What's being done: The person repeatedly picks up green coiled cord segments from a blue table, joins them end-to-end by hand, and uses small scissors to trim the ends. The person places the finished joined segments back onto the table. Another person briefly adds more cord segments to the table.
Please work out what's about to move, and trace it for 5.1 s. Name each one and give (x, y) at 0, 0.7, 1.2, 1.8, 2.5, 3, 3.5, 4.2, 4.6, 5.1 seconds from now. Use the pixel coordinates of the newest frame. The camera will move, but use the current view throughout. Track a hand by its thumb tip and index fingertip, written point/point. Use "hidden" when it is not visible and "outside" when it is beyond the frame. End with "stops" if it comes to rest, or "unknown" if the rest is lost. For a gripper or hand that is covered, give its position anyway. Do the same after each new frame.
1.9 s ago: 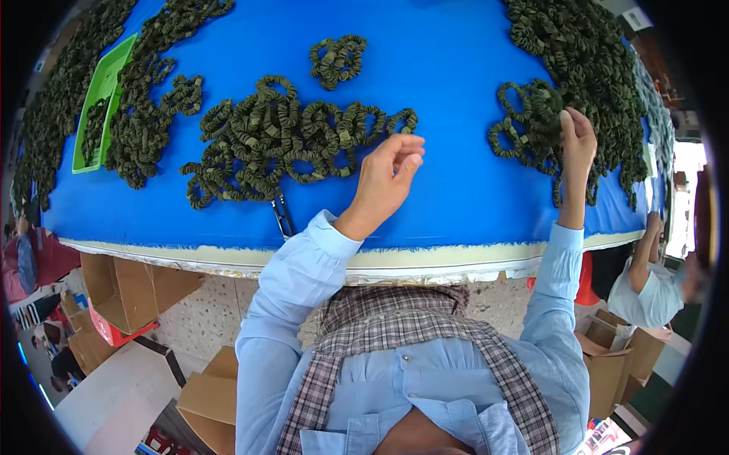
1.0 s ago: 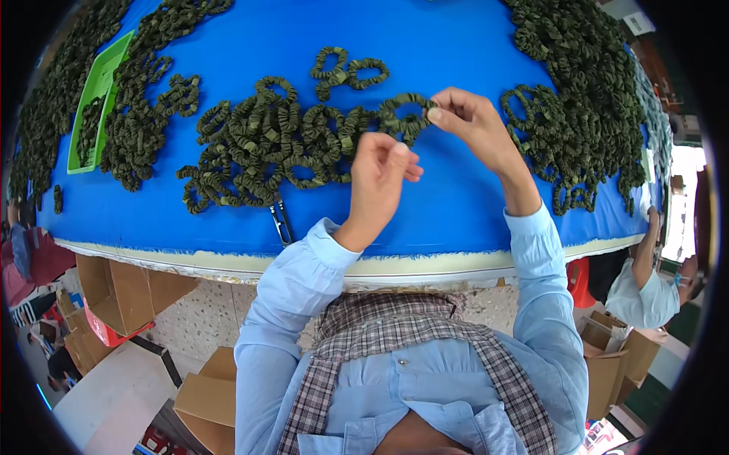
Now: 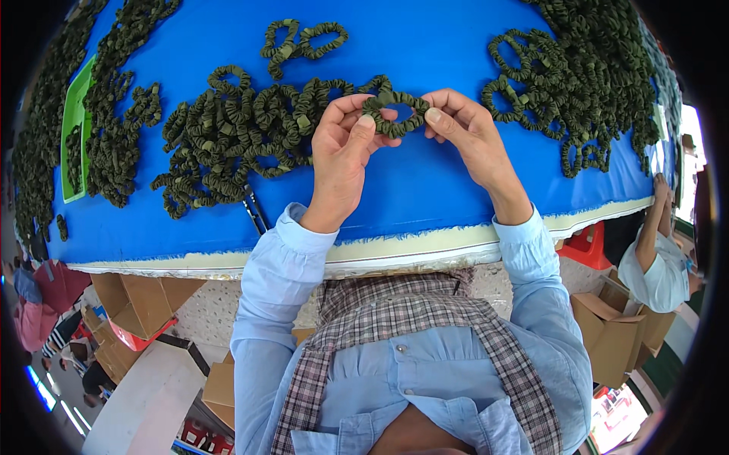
dark green scrunchie ring: (396, 114) (400, 114) (412, 147) (421, 145) (411, 142) (404, 144) (405, 145) (407, 145) (419, 142) (414, 145)
left hand: (370, 114)/(372, 98) (380, 118)/(380, 101) (384, 134)/(386, 136) (383, 146)/(382, 151) (390, 125)/(392, 133) (412, 137)/(407, 129) (388, 140)/(395, 120) (415, 145)/(410, 136) (391, 141)/(399, 129) (403, 144)/(407, 127)
right hand: (429, 111)/(418, 108) (417, 124)/(418, 106) (427, 137)/(418, 136) (462, 104)/(454, 108) (438, 120)/(436, 118) (422, 130)/(422, 132) (427, 129)/(426, 125) (427, 120)/(430, 131) (444, 115)/(444, 121) (427, 118)/(431, 137)

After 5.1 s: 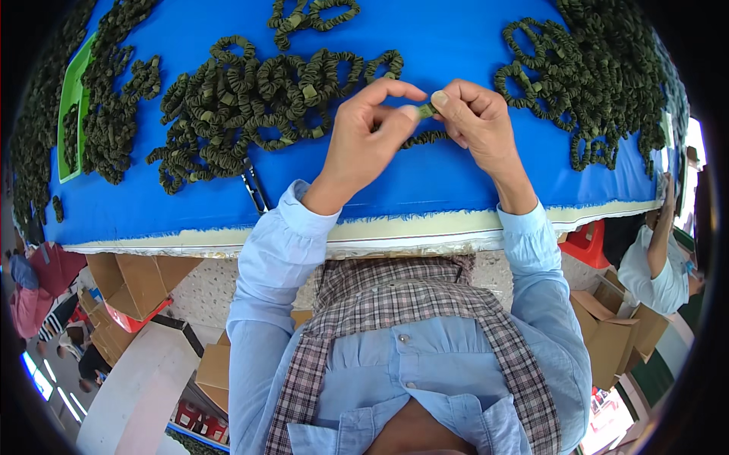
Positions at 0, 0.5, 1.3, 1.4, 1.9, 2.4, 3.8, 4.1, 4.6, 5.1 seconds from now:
dark green scrunchie ring: (424, 123) (425, 119) (416, 124) (421, 123) (417, 123) (411, 128) (418, 115) (332, 161) (254, 211) (331, 191)
small black thread snips: (255, 188) (255, 188) (255, 188) (255, 188) (255, 188) (255, 188) (255, 188) (255, 188) (321, 181) (415, 176)
left hand: (413, 121)/(418, 104) (415, 122)/(413, 117) (430, 131)/(426, 115) (423, 129)/(420, 117) (419, 126)/(414, 124) (395, 129)/(404, 107) (413, 120)/(416, 94) (335, 174)/(329, 132) (257, 223)/(237, 190) (338, 197)/(333, 165)
right hand: (438, 96)/(442, 116) (455, 85)/(462, 104) (438, 108)/(442, 124) (447, 102)/(450, 118) (444, 104)/(449, 119) (422, 124)/(425, 133) (431, 94)/(411, 104) (345, 117)/(323, 134) (293, 188)/(276, 178) (396, 197)/(390, 166)

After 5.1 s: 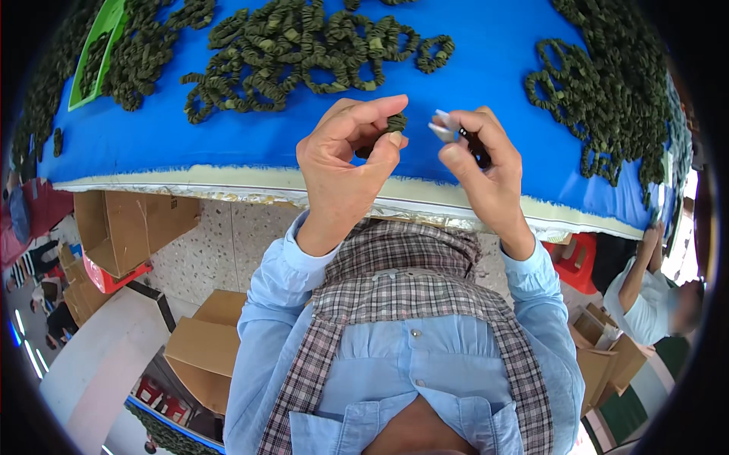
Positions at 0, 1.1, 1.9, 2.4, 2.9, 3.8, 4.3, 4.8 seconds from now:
dark green scrunchie ring: (390, 127) (419, 137) (327, 138) (429, 148) (459, 147) (442, 151) stops
small black thread snips: (461, 138) (452, 142) (361, 127) (316, 123) stops
left hand: (392, 138)/(399, 101) (420, 144)/(427, 111) (292, 134)/(293, 115) (404, 127)/(406, 114) (436, 129)/(446, 121) (445, 153)/(449, 128) (462, 163)/(461, 138) (450, 154)/(451, 145)
right hand: (445, 149)/(444, 121) (447, 154)/(462, 133) (350, 114)/(342, 95) (458, 113)/(442, 119) (490, 115)/(479, 105) (465, 147)/(467, 143) (468, 147)/(469, 148) (463, 149)/(468, 151)

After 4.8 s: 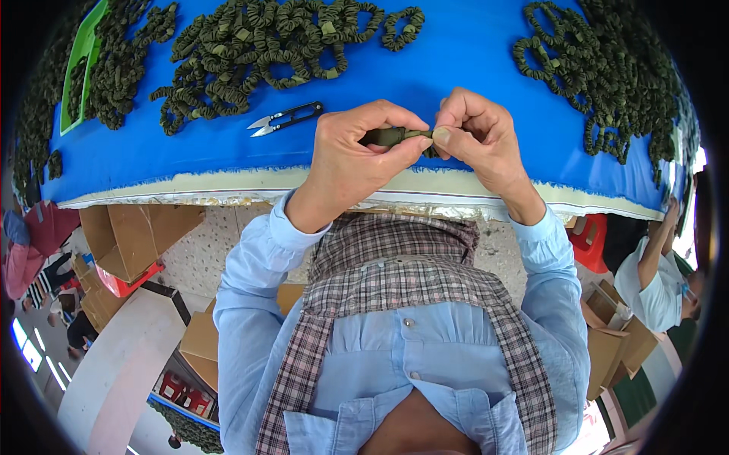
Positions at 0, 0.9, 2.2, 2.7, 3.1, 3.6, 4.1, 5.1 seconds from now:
dark green scrunchie ring: (408, 140) (410, 140) (405, 127) (410, 115) (414, 109) (412, 100) (418, 94) (409, 97)
left hand: (420, 139)/(420, 130) (405, 136)/(404, 125) (417, 131)/(417, 108) (407, 121)/(403, 106) (416, 112)/(413, 99) (405, 102)/(403, 86) (412, 107)/(406, 83) (405, 74)/(401, 71)
right hand: (436, 133)/(443, 135) (426, 124)/(425, 131) (432, 108)/(434, 94) (448, 89)/(450, 77) (447, 85)/(446, 78) (423, 102)/(432, 88) (430, 109)/(444, 103) (424, 106)/(433, 112)

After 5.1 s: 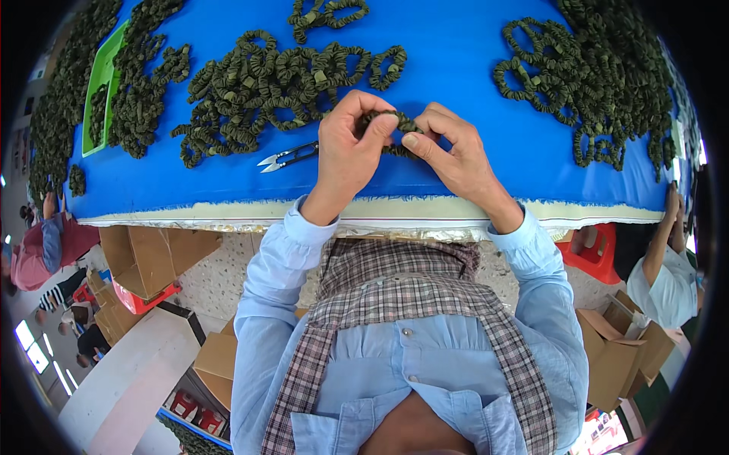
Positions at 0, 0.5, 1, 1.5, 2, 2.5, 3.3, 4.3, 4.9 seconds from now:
dark green scrunchie ring: (395, 133) (411, 124) (410, 130) (575, 72) hidden hidden hidden hidden hidden
dark green scrunchie ring: (345, 10) (345, 10) (345, 10) (345, 10) (345, 10) (369, 31) (375, 35) (425, 103) (425, 145)
left hand: (390, 112)/(388, 109) (403, 98)/(400, 96) (407, 86)/(402, 90) (443, 132)/(442, 109) (436, 119)/(439, 114) (406, 97)/(409, 86) (402, 93)/(407, 89) (399, 106)/(393, 95) (423, 127)/(422, 104)
right hand: (408, 141)/(418, 145) (431, 136)/(432, 140) (420, 170)/(442, 179) (597, 96)/(588, 94) outside (377, 25)/(383, 16) (382, 27)/(381, 13) (453, 115)/(449, 78) (446, 137)/(441, 107)

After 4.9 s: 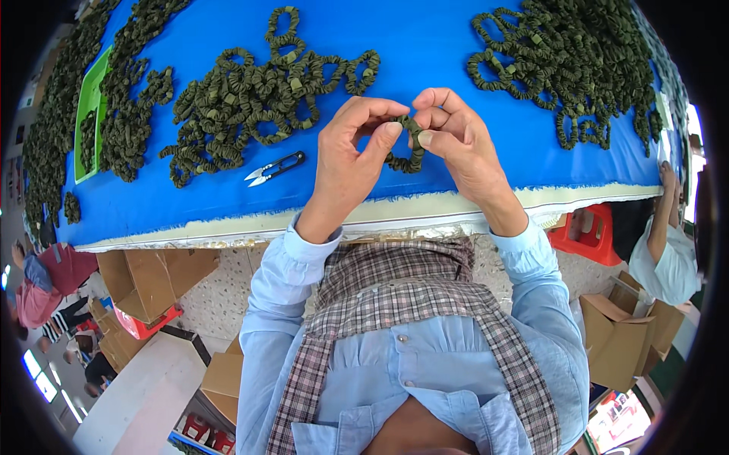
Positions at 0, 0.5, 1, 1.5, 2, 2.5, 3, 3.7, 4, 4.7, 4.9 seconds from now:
dark green scrunchie ring: (402, 143) (388, 146) (339, 151) (260, 189) (307, 176) (345, 168) (341, 163) (351, 169) stops
small black thread snips: (276, 168) (276, 168) (276, 168) (322, 149) (380, 128) (395, 157) (395, 158) (393, 157) (392, 158) (402, 159) (402, 161)
left hand: (399, 126)/(396, 105) (375, 138)/(373, 132) (330, 140)/(332, 137) (246, 167)/(260, 162) (308, 165)/(313, 154) (344, 157)/(347, 149) (348, 158)/(346, 146) (353, 160)/(352, 149) (354, 160)/(353, 149) (357, 165)/(355, 159) (358, 170)/(356, 160)
right hand: (423, 133)/(415, 105) (397, 126)/(398, 98) (350, 128)/(346, 127) (304, 165)/(293, 161) (402, 131)/(382, 122) (392, 170)/(391, 147) (394, 171)/(390, 144) (390, 172)/(388, 143) (389, 172)/(389, 145) (401, 173)/(393, 150) (403, 172)/(397, 153)

